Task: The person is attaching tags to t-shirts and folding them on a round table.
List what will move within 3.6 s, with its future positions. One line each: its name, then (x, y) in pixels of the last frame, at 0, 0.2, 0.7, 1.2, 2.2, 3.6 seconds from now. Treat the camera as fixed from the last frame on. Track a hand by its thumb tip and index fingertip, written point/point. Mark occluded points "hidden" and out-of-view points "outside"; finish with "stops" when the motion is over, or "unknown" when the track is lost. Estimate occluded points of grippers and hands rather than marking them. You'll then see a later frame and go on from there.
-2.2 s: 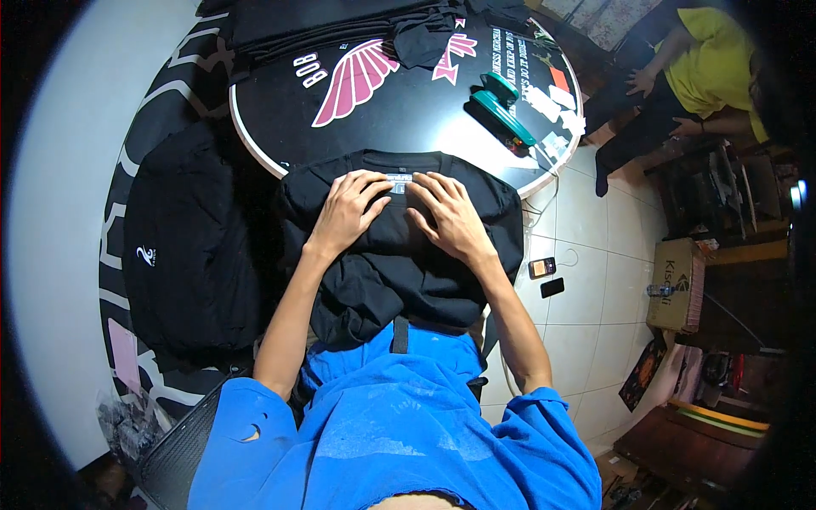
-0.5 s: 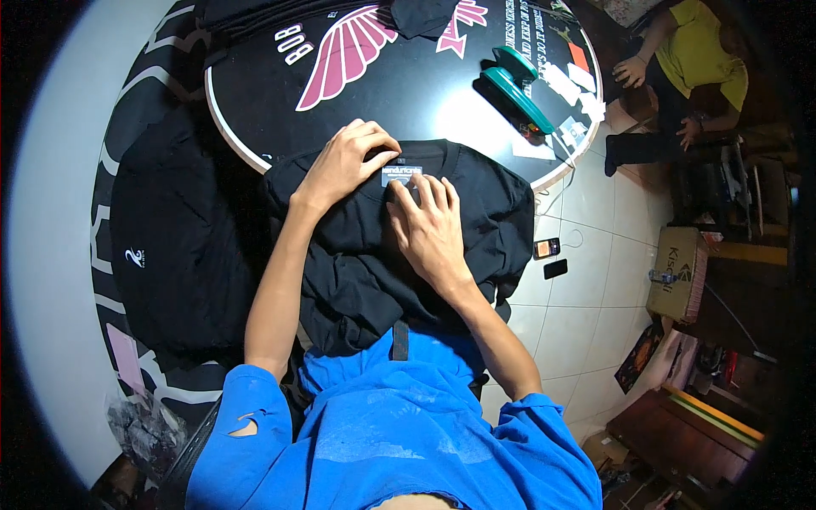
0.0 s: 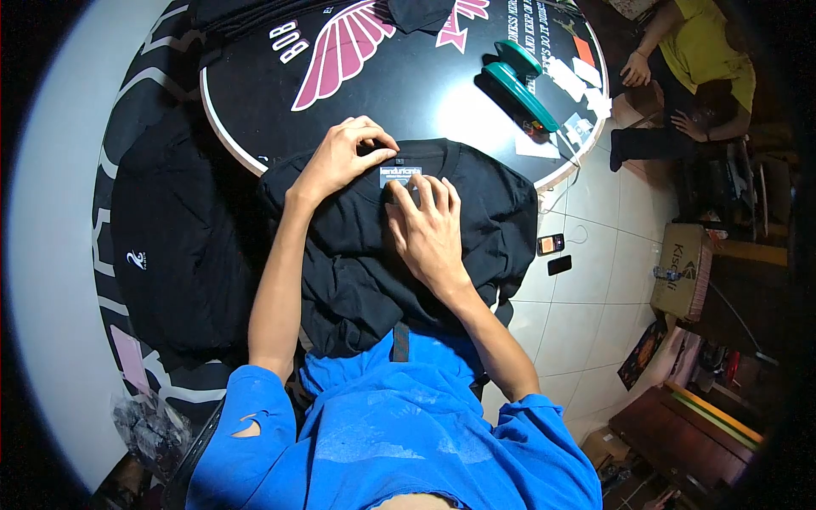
left hand: (390, 153)/(391, 147) (390, 152)/(390, 146) (398, 159)/(392, 149) (373, 187)/(377, 176) (374, 193)/(380, 177) (355, 257)/(342, 158)
right hand: (391, 211)/(394, 183) (390, 211)/(394, 182) (390, 211)/(393, 183) (390, 213)/(393, 181) (393, 214)/(396, 183) (423, 238)/(452, 153)

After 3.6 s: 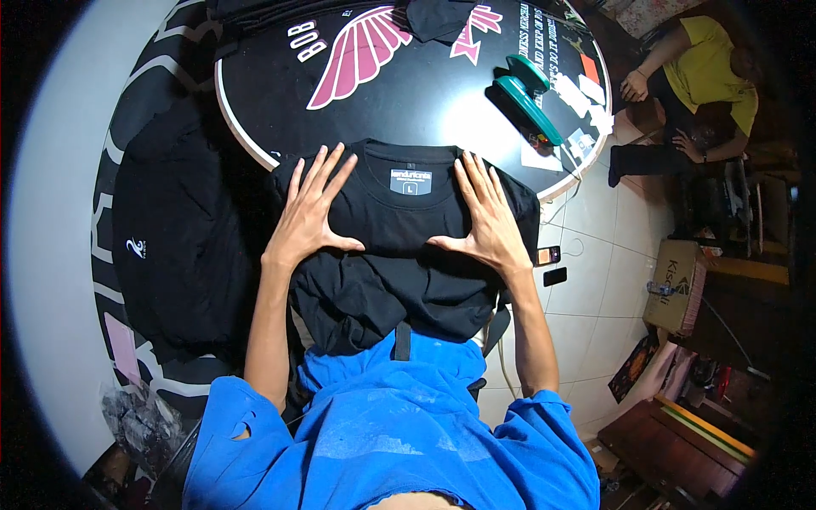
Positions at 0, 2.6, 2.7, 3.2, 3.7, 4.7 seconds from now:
left hand: (360, 257)/(354, 158) (385, 187)/(396, 170) unknown

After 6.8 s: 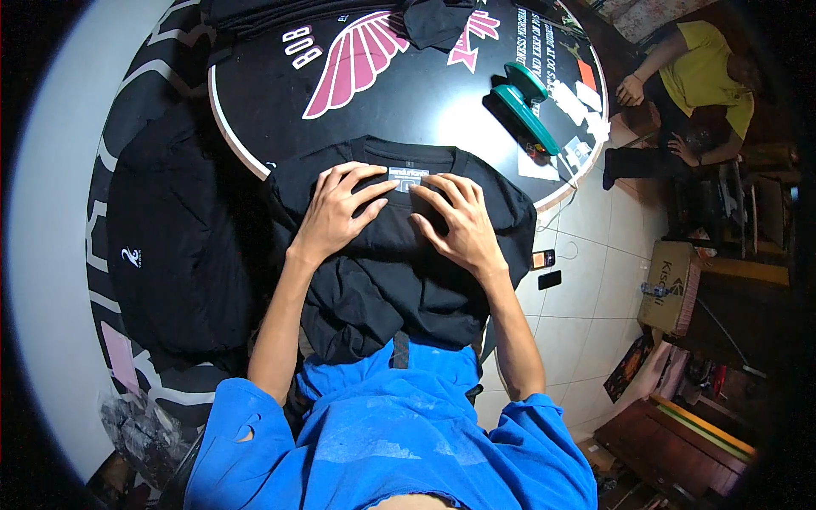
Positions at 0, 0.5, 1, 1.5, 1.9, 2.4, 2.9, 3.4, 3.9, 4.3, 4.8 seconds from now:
green mini iron: (524, 111) (524, 111) (524, 111) (524, 111) (524, 111) (524, 111) (524, 111) (518, 103) (517, 103) (545, 99) (576, 129)

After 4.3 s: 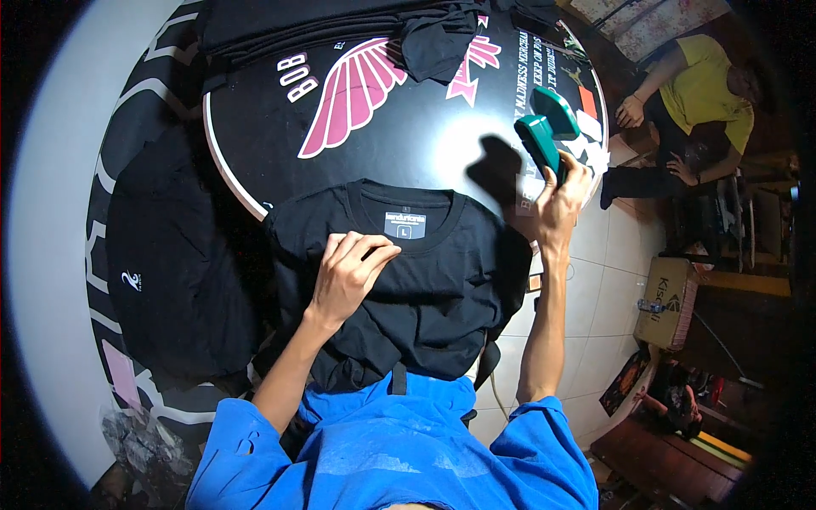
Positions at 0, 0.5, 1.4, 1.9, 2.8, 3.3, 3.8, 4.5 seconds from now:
green mini iron: (546, 135) (576, 171) (579, 194) (447, 196) (421, 229) (421, 236) (419, 234) (427, 232)
left hand: (391, 260)/(394, 248) (400, 249)/(399, 237) (400, 249)/(399, 241) (395, 253)/(402, 245) (398, 266)/(400, 258) (394, 269)/(403, 258) (395, 268)/(401, 260) (404, 165)/(425, 177)
right hand: (552, 172)/(563, 154) (576, 216)/(583, 198) (588, 245)/(590, 220) (464, 236)/(482, 191) (440, 263)/(448, 220) (437, 267)/(445, 225) (436, 265)/(441, 223) (437, 262)/(441, 219)

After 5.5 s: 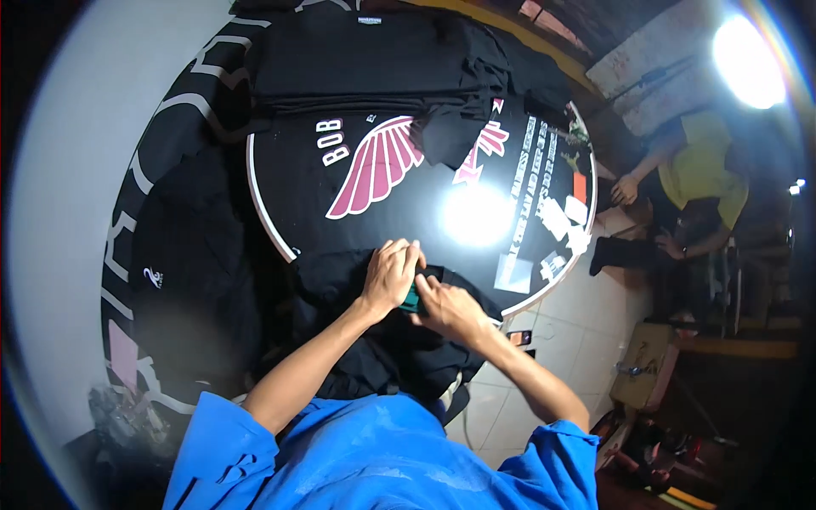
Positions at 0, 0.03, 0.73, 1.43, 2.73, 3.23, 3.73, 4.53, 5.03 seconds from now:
right hand: (410, 316)/(422, 283) (408, 316)/(423, 283) (410, 326)/(412, 293) (408, 329)/(409, 308) (400, 320)/(398, 295) (403, 318)/(400, 289) (411, 320)/(405, 291) (414, 324)/(411, 303) (415, 329)/(408, 305)

